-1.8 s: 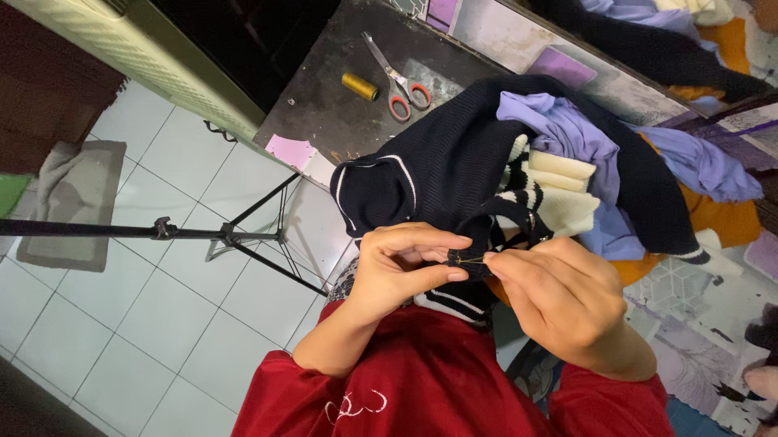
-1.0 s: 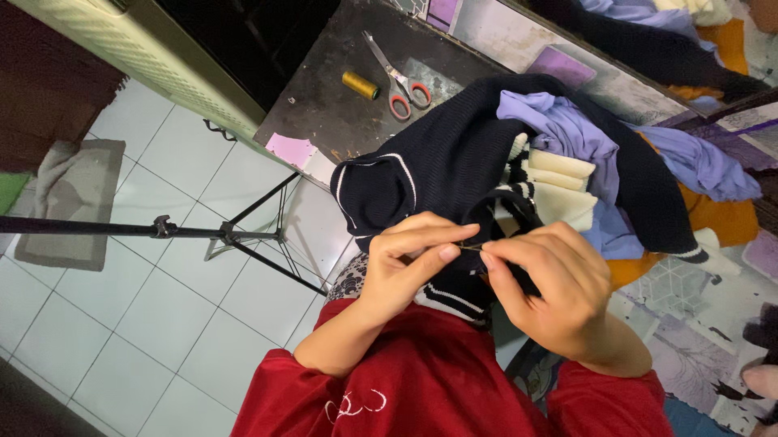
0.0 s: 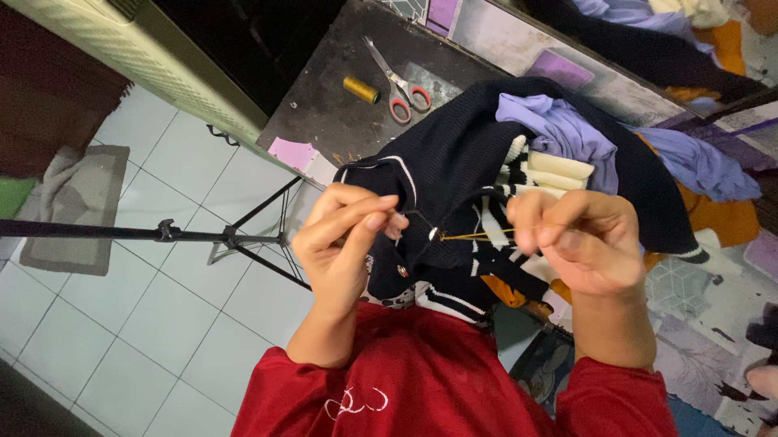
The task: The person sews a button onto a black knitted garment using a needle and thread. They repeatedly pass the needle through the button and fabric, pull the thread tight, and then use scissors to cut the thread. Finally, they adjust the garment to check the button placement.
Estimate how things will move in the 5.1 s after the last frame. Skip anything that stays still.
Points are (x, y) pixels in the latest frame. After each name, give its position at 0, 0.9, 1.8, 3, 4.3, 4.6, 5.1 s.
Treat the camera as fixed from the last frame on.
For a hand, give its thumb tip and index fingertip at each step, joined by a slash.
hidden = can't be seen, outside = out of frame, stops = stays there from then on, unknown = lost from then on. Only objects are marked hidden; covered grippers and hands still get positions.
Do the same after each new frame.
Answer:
sewing needle with yellow thread: (405, 212) (450, 231) (501, 231) (470, 238) (470, 244) (497, 251) (551, 258)
small dark round button: (434, 234) hidden hidden hidden (449, 243) (451, 247) (454, 241)
left hand: (378, 212)/(388, 202) (459, 260)/(463, 245) (475, 258)/(468, 208) (450, 254)/(452, 225) (452, 260)/(456, 224) (456, 267)/(456, 230) (455, 254)/(452, 230)
right hand: (566, 244)/(551, 242) (492, 275)/(466, 237) (540, 230)/(528, 219) (494, 237)/(490, 227) (488, 242)/(484, 234) (524, 244)/(527, 239) (582, 269)/(585, 261)

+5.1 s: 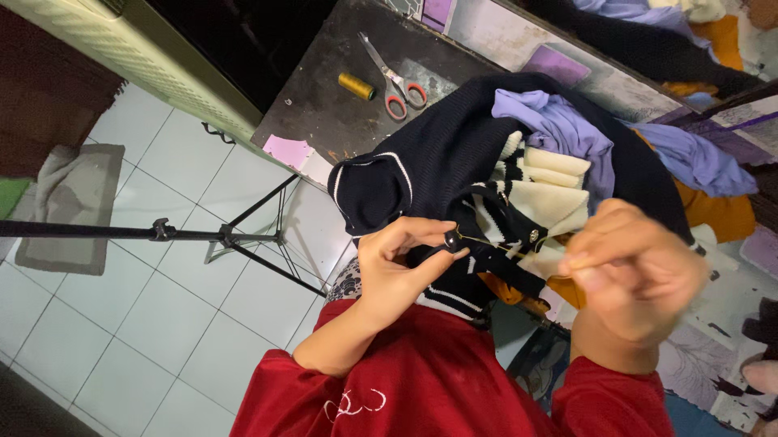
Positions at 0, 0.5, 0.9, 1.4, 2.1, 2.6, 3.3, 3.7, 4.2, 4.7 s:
sewing needle with yellow thread: (551, 256) (546, 232) (516, 219) (480, 248) (560, 235) (479, 246) (475, 257) (475, 258) (472, 258) (468, 257)
small dark round button: (452, 239) (457, 251) hidden hidden hidden hidden (451, 257) (453, 261) (450, 260) (448, 257)
left hand: (453, 252)/(449, 227) (463, 272)/(457, 235) (451, 233)/(422, 185) (516, 284)/(508, 235) (464, 252)/(462, 244) (451, 251)/(431, 210) (456, 278)/(452, 242) stops
right hand: (581, 268)/(585, 259) (562, 240)/(573, 213) (557, 224)/(544, 213) (505, 294)/(496, 253) (620, 212)/(596, 204) (506, 253)/(502, 243) (506, 259)/(504, 250) (505, 256)/(504, 250) (500, 259)/(500, 251) (492, 265)/(493, 250)

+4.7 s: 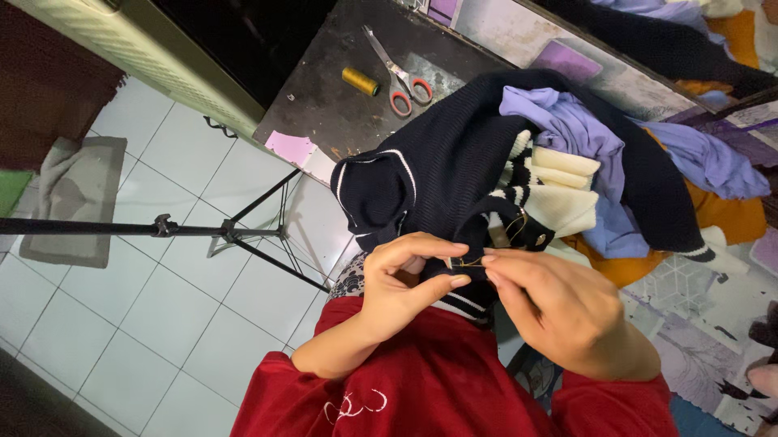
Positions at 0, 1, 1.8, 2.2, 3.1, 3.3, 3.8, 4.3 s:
sewing needle with yellow thread: (473, 263) (469, 250) (408, 228) (418, 214) (467, 239) (490, 241) (598, 231) (662, 225)
small dark round button: (452, 262) hidden (417, 224) (448, 200) hidden hidden (470, 222) (466, 228)
left hand: (460, 284)/(458, 250) (444, 258)/(435, 239) (382, 223)/(384, 223) (378, 204)/(389, 204) (448, 238)/(454, 238) (475, 253)/(445, 212) (469, 235)/(469, 211) (462, 237)/(470, 218)
right hand: (498, 272)/(499, 257) (491, 254)/(496, 248) (520, 259)/(514, 260) (550, 228)/(538, 230) (496, 246)/(490, 230) (534, 251)/(525, 240) (651, 239)/(652, 231) (729, 229)/(709, 219)

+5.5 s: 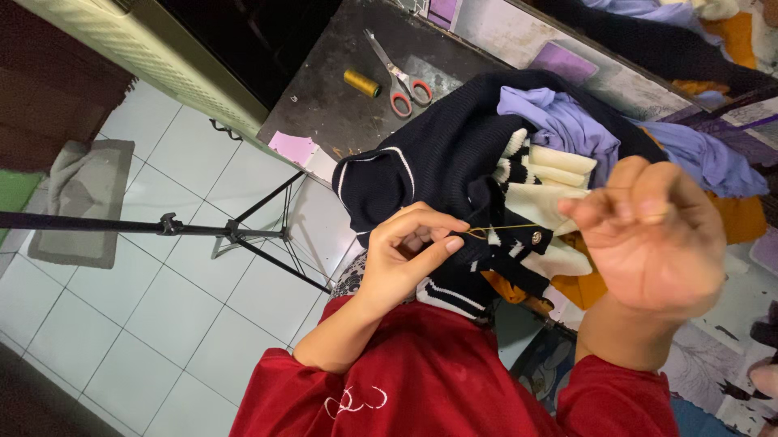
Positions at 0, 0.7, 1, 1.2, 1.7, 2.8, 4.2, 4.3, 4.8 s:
sewing needle with yellow thread: (566, 220) (614, 206) (581, 202) (579, 196) (475, 205) (491, 198) (476, 245) stops
left hand: (458, 245)/(464, 226) (495, 271)/(510, 228) (488, 264)/(506, 240) (467, 254)/(474, 223) (461, 257)/(463, 218) (476, 250)/(485, 232) (452, 256)/(441, 235) stops
right hand: (665, 210)/(645, 229) (721, 210)/(708, 233) (668, 189)/(645, 206) (594, 196)/(577, 204) (486, 227)/(488, 219) (512, 223)/(509, 220) (514, 257)/(501, 252) (512, 257)/(499, 252) (512, 243)/(506, 229)

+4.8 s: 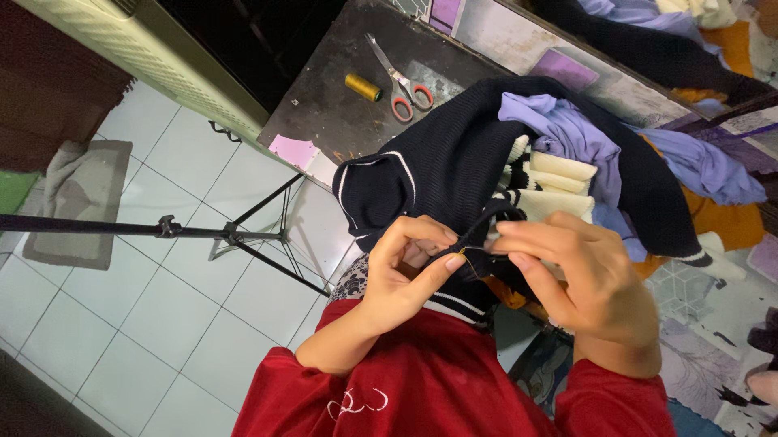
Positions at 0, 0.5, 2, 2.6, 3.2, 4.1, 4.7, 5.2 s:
sewing needle with yellow thread: (475, 249) (477, 253) (476, 241) (474, 242) (479, 249) (459, 234) (471, 227) (469, 235)
left hand: (455, 262)/(445, 241) (454, 261)/(443, 242) (453, 251)/(444, 228) (452, 256)/(442, 232) (461, 267)/(456, 242) (440, 235)/(437, 230) (435, 212)/(440, 210) (442, 223)/(446, 223)
right hand: (515, 249)/(510, 235) (520, 251)/(501, 241) (505, 249)/(503, 241) (507, 249)/(501, 238) (501, 248)/(499, 242) (501, 263)/(498, 256) (584, 254)/(566, 258) (560, 238)/(544, 202)

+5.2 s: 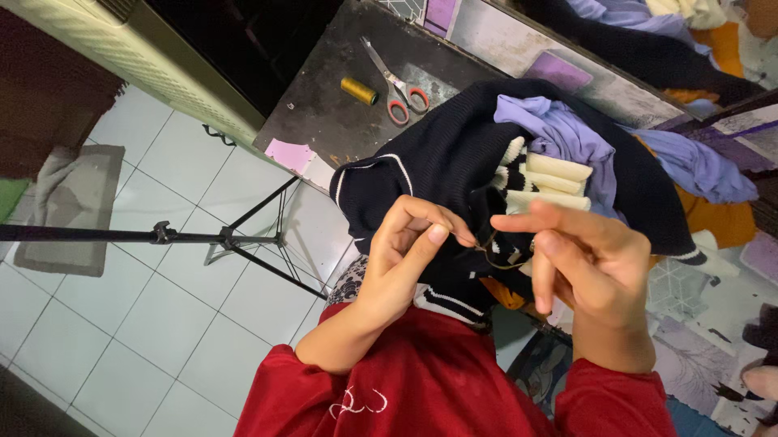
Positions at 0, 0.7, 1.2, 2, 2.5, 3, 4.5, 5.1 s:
sewing needle with yellow thread: (466, 239) (475, 245) (480, 243) (484, 245) (481, 236) (544, 239) (488, 218) (598, 215)
left hand: (438, 228)/(442, 227) (459, 250)/(457, 240) (461, 251)/(460, 239) (467, 257)/(463, 241) (478, 258)/(467, 227) (475, 244)/(467, 222) (454, 254)/(451, 228) (459, 248)/(451, 225)
right hand: (555, 241)/(539, 206) (493, 262)/(491, 221) (606, 256)/(598, 186) (528, 265)/(501, 222) (514, 241)/(496, 225) (594, 241)/(584, 227) (501, 243)/(506, 238) (662, 224)/(646, 239)

